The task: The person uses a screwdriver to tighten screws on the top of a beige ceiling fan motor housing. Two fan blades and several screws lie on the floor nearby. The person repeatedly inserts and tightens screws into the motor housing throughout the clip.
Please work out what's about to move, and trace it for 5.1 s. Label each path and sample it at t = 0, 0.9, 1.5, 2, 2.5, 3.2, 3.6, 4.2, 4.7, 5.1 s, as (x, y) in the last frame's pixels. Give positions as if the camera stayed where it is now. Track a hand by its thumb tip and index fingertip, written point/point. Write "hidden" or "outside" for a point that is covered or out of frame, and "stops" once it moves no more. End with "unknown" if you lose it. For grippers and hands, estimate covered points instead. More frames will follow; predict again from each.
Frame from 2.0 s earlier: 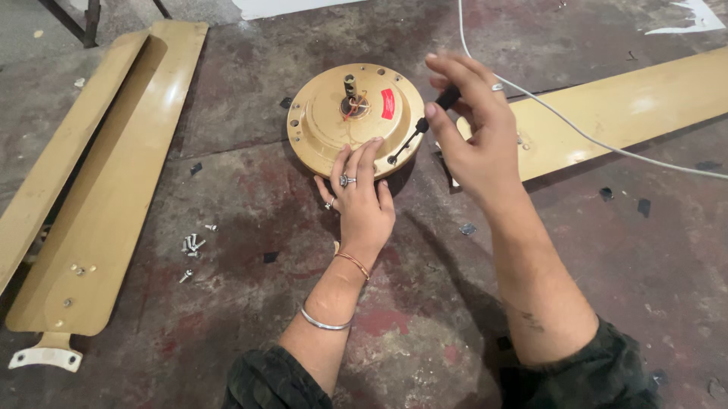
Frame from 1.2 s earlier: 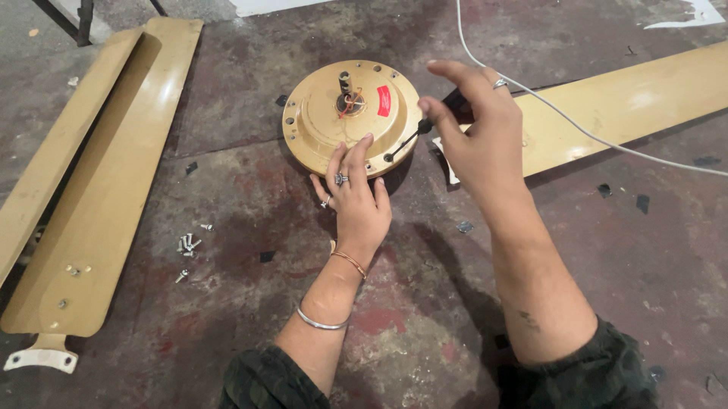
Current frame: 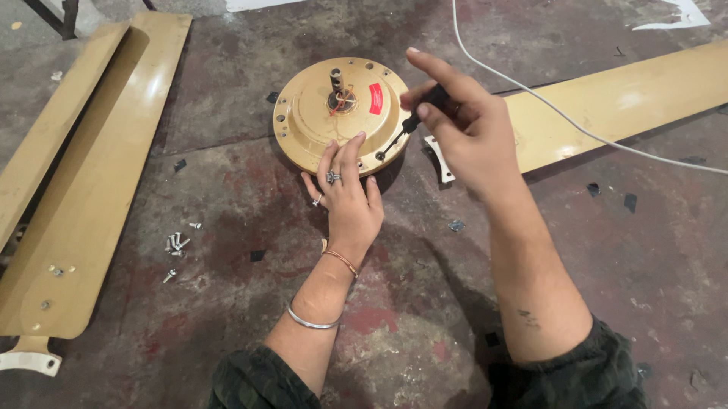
black-handled screwdriver: (412, 123) (408, 125) (414, 125) (403, 116) (379, 105) (394, 111) (387, 106) (388, 111) (386, 108) (377, 98)
left hand: (374, 183)/(359, 138) (376, 184)/(360, 138) (377, 186)/(368, 141) (377, 182)/(366, 140) (382, 188)/(369, 148) (383, 187)/(375, 148) (382, 187)/(374, 149) (382, 186)/(376, 148) (386, 182)/(326, 131) (384, 177)/(334, 137)
right hand: (415, 111)/(411, 54) (410, 115)/(418, 51) (403, 125)/(418, 64) (402, 91)/(414, 51) (359, 89)/(375, 43) (389, 73)/(407, 50) (382, 84)/(380, 39) (375, 87)/(372, 50) (365, 104)/(359, 55) (352, 99)/(354, 34)

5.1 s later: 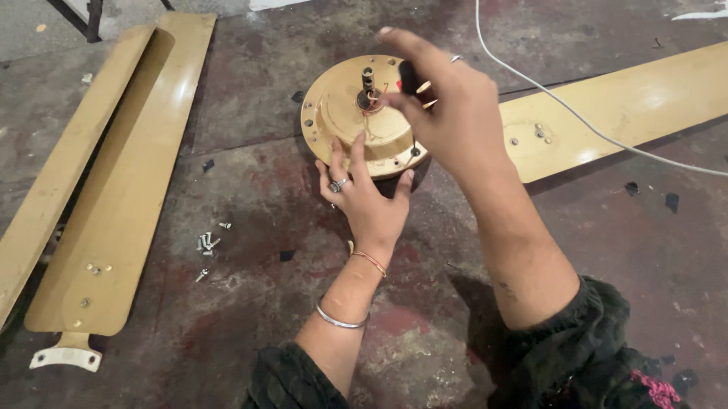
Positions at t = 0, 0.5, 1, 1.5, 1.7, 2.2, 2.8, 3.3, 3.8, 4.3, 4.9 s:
black-handled screwdriver: (411, 97) (429, 80) (427, 86) (436, 90) (439, 92) (448, 96) (452, 94) (456, 86) (497, 58) hidden hidden
beige fan motor housing: (369, 115) (366, 115) (367, 111) (370, 113) (371, 114) (367, 116) (370, 114) (371, 115) (372, 118) (376, 118) (364, 129)
small metal screw: (415, 151) (426, 136) (426, 135) (424, 137) (424, 138) (421, 140) (423, 139) (424, 139) (416, 115) stops
left hand: (410, 176)/(361, 136) (363, 152)/(320, 123) (364, 151)/(314, 128) (364, 150)/(313, 127) (365, 151)/(315, 129) (414, 177)/(406, 134) (418, 191)/(429, 171) (419, 192)/(428, 176) (376, 161)/(344, 136) (309, 160)/(310, 144) (336, 159)/(308, 149)
right hand: (383, 98)/(389, 31) (422, 87)/(409, 38) (434, 77)/(409, 31) (448, 78)/(434, 28) (432, 74)/(439, 21) (442, 69)/(459, 39) (448, 61)/(469, 46) (440, 73)/(454, 4) (477, 49)/(488, 27) (361, 187)/(383, 117) (418, 168)/(395, 127)

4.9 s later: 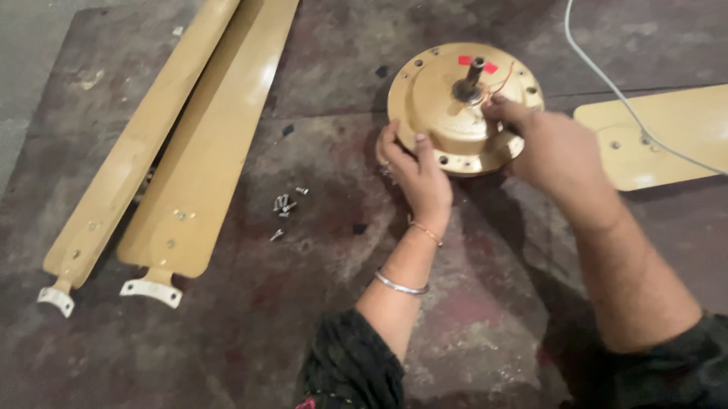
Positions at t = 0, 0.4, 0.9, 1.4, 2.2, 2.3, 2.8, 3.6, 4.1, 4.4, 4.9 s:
black-handled screwdriver: hidden hidden hidden (524, 219) (533, 226) (531, 225) (554, 224) (553, 229) (547, 224) (550, 223) (553, 222)
beige fan motor housing: (465, 107) (479, 116) (483, 109) (474, 103) (474, 103) (474, 103) (474, 103) (474, 103) (474, 103) (474, 103) (483, 97)
small metal screw: hidden hidden hidden (308, 183) (310, 186) (308, 184) (368, 174) (476, 157) (477, 149) (477, 148) (470, 153)
left hand: (423, 135)/(395, 122) (457, 155)/(420, 130) (284, 191)/(286, 160) (292, 190)/(301, 167) (303, 190)/(307, 175) (300, 184)/(306, 174) (389, 196)/(390, 188) (470, 156)/(479, 149) (477, 160)/(481, 153) (476, 161)/(478, 154) (474, 159)/(479, 132)
right hand: (507, 154)/(489, 108) (517, 142)/(506, 112) (519, 164)/(511, 109) (433, 190)/(425, 179) (433, 194)/(427, 182) (433, 194)/(428, 182) (467, 177)/(477, 162) (472, 191)/(484, 153) (464, 176)/(481, 154) stops

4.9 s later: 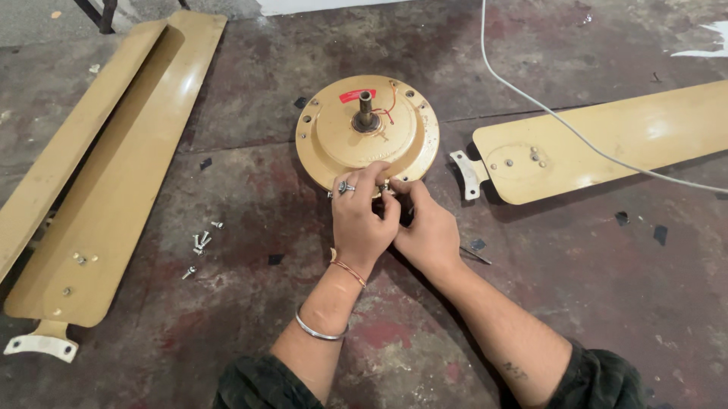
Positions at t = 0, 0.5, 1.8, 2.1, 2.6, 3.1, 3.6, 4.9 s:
black-handled screwdriver: (469, 252) (469, 252) (416, 143) (410, 147) (409, 148) (402, 147) (395, 149) (414, 154)
beige fan motor housing: (367, 134) (371, 144) (353, 145) (354, 146) (358, 146) stops
left hand: (385, 192)/(386, 166) (380, 200)/(371, 166) (396, 208)/(370, 192) stops
right hand: (386, 207)/(397, 184) (386, 208)/(400, 181) (431, 107)/(430, 95) (421, 111)/(423, 94) (414, 113)/(419, 94) (415, 124)/(403, 74) (404, 123)/(394, 94) (416, 128)/(426, 94)

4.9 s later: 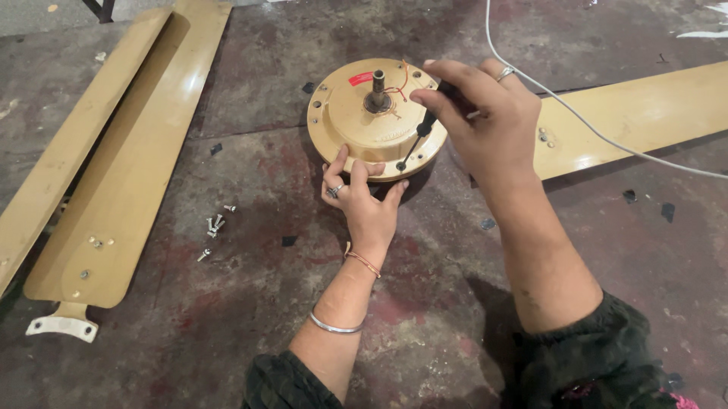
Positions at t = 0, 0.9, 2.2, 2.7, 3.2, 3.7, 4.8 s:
left hand: (404, 184)/(380, 171) (404, 185)/(378, 168) (405, 184)/(369, 160) (404, 184)/(371, 158) stops
right hand: (427, 99)/(438, 65) (434, 94)/(436, 61) (418, 103)/(426, 62) (414, 103)/(419, 67) (411, 96)/(416, 64) (418, 102)/(426, 64) (422, 98)/(425, 56)

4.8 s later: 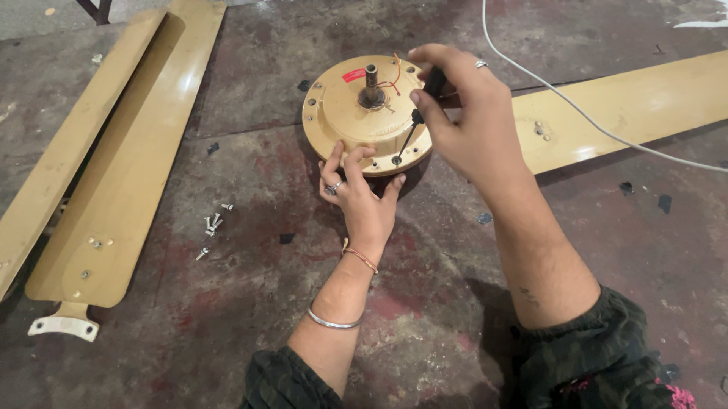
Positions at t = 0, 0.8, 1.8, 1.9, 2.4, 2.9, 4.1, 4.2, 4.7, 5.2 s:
right hand: (414, 93)/(416, 51) (400, 105)/(424, 70) (418, 90)/(418, 48) (417, 89)/(429, 45) (418, 84)/(427, 46) (417, 89)/(419, 48) (410, 93)/(419, 51) (410, 94)/(413, 51) (422, 89)/(413, 43) (425, 92)/(415, 53)

